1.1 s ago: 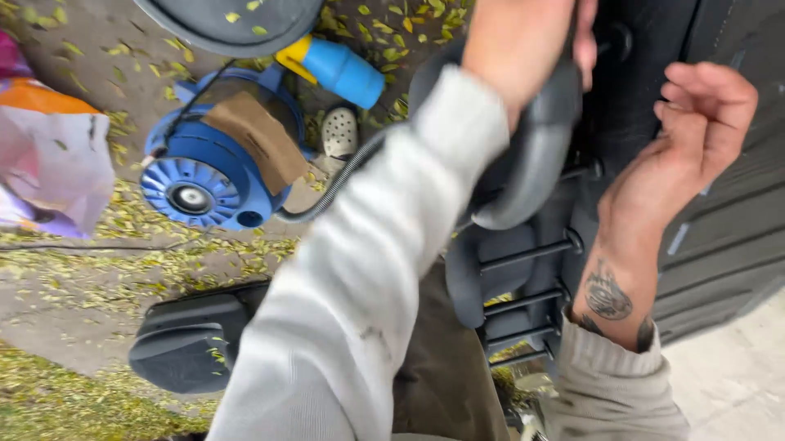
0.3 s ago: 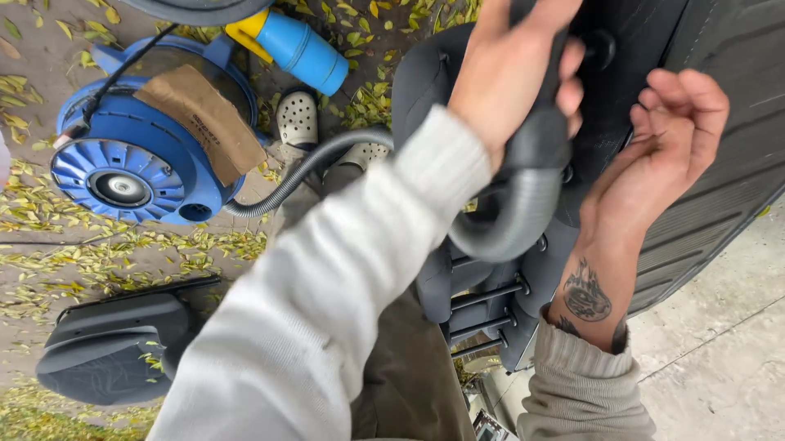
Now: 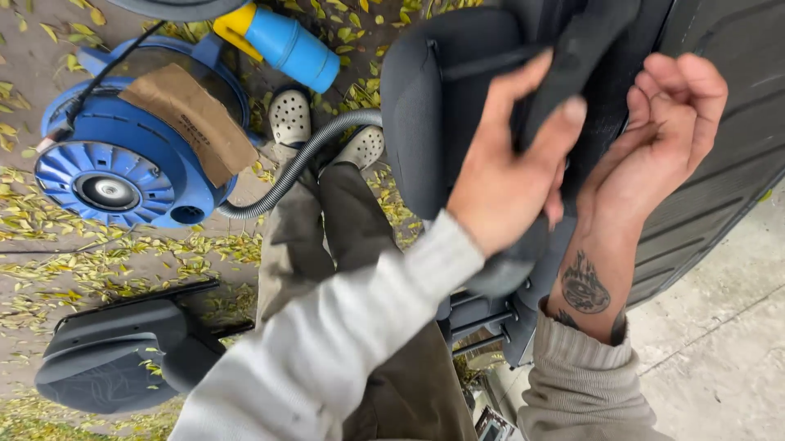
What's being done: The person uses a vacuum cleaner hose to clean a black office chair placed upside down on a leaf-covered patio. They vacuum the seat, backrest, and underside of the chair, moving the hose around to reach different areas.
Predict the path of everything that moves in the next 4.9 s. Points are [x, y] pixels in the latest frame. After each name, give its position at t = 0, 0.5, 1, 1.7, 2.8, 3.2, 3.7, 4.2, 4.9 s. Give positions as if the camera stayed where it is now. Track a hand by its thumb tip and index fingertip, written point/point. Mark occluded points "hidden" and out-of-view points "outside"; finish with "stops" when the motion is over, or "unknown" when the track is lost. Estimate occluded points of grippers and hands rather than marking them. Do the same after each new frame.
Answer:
vacuum hose with black nozzle: [549, 116] [560, 105] [547, 114] [525, 133] [528, 214] [523, 198] [528, 219] [171, 363] [15, 416]
black car bench seat with headrests: [650, 159] [650, 159] [650, 159] [650, 159] [650, 159] [650, 159] [650, 159] [628, 292] [647, 283]
left hand: [583, 106]/[559, 69] [603, 57]/[561, 4] [573, 133]/[543, 75] [536, 127]/[518, 96] [541, 216]/[521, 192] [534, 193]/[519, 175] [540, 226]/[518, 189] [198, 412]/[133, 409] [90, 440]/outside
right hand: [665, 99]/[693, 63] [671, 102]/[690, 68] [671, 109]/[689, 75] [680, 105]/[699, 71] [677, 119]/[681, 91] [671, 118]/[681, 97] [544, 278]/[539, 277] [450, 297]/[461, 275] [457, 316]/[452, 293]

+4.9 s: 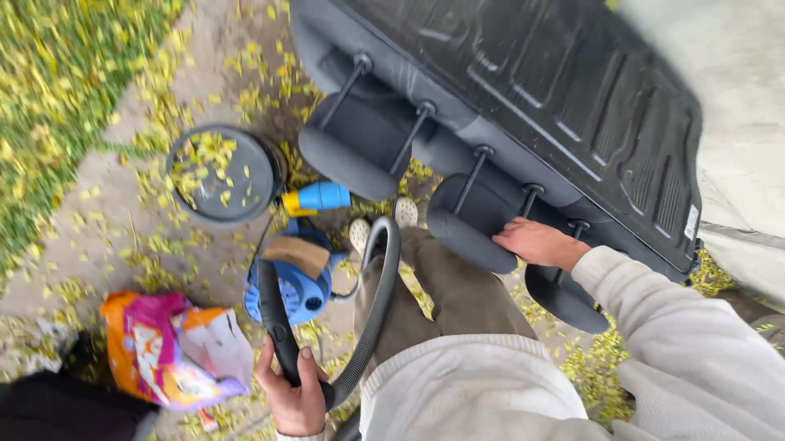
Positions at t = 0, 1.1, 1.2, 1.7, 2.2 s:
vacuum hose with black nozzle: [281, 337] outside outside [434, 116] [426, 167]
black car bench seat with headrests: [503, 123] hidden hidden hidden outside
left hand: [310, 351]/[271, 337] outside outside [452, 131]/[447, 120] [445, 179]/[436, 169]

